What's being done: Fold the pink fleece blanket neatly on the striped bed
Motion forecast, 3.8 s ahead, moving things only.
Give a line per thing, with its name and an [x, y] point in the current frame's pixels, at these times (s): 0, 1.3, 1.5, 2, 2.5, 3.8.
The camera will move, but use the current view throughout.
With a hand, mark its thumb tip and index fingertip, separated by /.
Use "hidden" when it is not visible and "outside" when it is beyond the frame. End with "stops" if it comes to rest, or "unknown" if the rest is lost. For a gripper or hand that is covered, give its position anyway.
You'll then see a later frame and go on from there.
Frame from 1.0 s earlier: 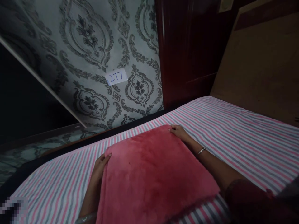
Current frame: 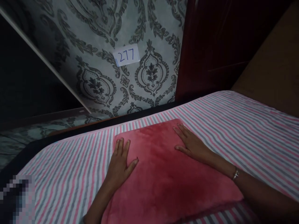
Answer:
left hand: [134, 159]/[129, 142] [148, 216]/[143, 182] outside/[147, 190] [185, 213]/[176, 179] [136, 223]/[138, 194] [116, 172]/[109, 160]
right hand: [175, 148]/[174, 128] [204, 197]/[193, 167] [212, 202]/[202, 173] [191, 199]/[178, 179] [190, 207]/[183, 184] [204, 152]/[195, 144]

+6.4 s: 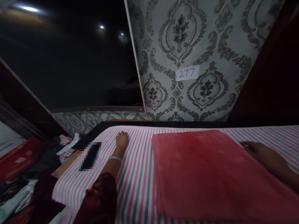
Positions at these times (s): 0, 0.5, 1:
left hand: [128, 136]/[128, 135] [128, 127]/[132, 126] [127, 127]/[129, 127]
right hand: [244, 146]/[241, 144] [230, 133]/[221, 126] [229, 130]/[227, 131]

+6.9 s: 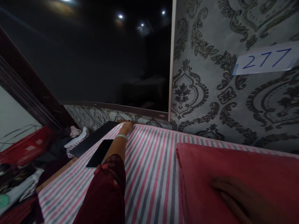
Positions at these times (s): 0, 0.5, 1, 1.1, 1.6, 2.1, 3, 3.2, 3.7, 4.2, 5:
pink fleece blanket: [257, 190] [257, 190] [257, 190] [257, 190] [257, 190] [257, 190] [234, 181] [235, 182] [236, 186] [242, 187] outside
pink and grey striped sheet: [262, 193] [261, 193] [278, 223] stops
left hand: [135, 125]/[133, 123] [128, 125]/[126, 119] [134, 127]/[131, 125] [140, 130]/[136, 126] [158, 158]/[156, 146] [98, 206]/[104, 186] outside outside outside/[195, 213] outside/[193, 181] outside/[191, 217]
right hand: [224, 200]/[212, 184] [223, 200]/[211, 184] [220, 192]/[207, 184] [220, 191]/[207, 185] [220, 193]/[207, 184] outside unknown

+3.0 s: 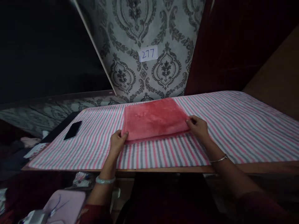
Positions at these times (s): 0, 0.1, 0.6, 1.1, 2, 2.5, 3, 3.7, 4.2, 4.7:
pink fleece blanket: [153, 118] [153, 118] [153, 120] [152, 118] [161, 130] [159, 130] [158, 128] stops
left hand: [127, 132]/[123, 138] [126, 133]/[123, 138] [128, 129]/[129, 130] [128, 124]/[126, 119] [130, 139]/[126, 131] [135, 125]/[128, 120] [131, 124]/[127, 120] [159, 110]/[157, 108] [148, 110]/[145, 111] [141, 109]/[141, 112]
right hand: [186, 120]/[185, 120] [187, 121]/[186, 123] [184, 121]/[183, 121] [178, 114]/[176, 111] [198, 138]/[197, 127] [188, 123]/[188, 118] [186, 121]/[186, 115] [162, 109]/[162, 110] [163, 109]/[162, 111] [166, 107]/[166, 109]

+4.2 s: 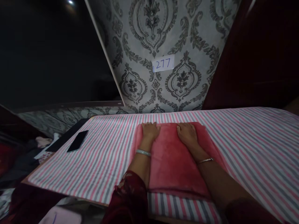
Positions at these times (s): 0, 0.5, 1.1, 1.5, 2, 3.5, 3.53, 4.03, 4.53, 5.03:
left hand: [160, 125]/[156, 125] [151, 123]/[151, 126] [147, 122]/[147, 124] [181, 124]/[181, 118] [152, 129]/[149, 123] [134, 158]/[130, 147] [133, 158]/[129, 148] unknown
right hand: [178, 126]/[176, 127] [181, 124]/[181, 125] [192, 122]/[188, 117] [199, 131]/[192, 123] [193, 135]/[191, 128] [219, 162]/[216, 150] [220, 163]/[217, 150] [231, 175]/[223, 151] [233, 182]/[215, 160] [238, 181]/[219, 162]

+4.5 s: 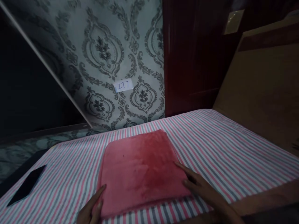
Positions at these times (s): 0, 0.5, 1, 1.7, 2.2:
pink fleece blanket: [141, 168] [141, 168] [143, 167] [141, 174] [146, 177]
right hand: [182, 180]/[173, 164] [185, 177]/[175, 165] [183, 192]/[177, 170] [181, 110]/[178, 116] unknown

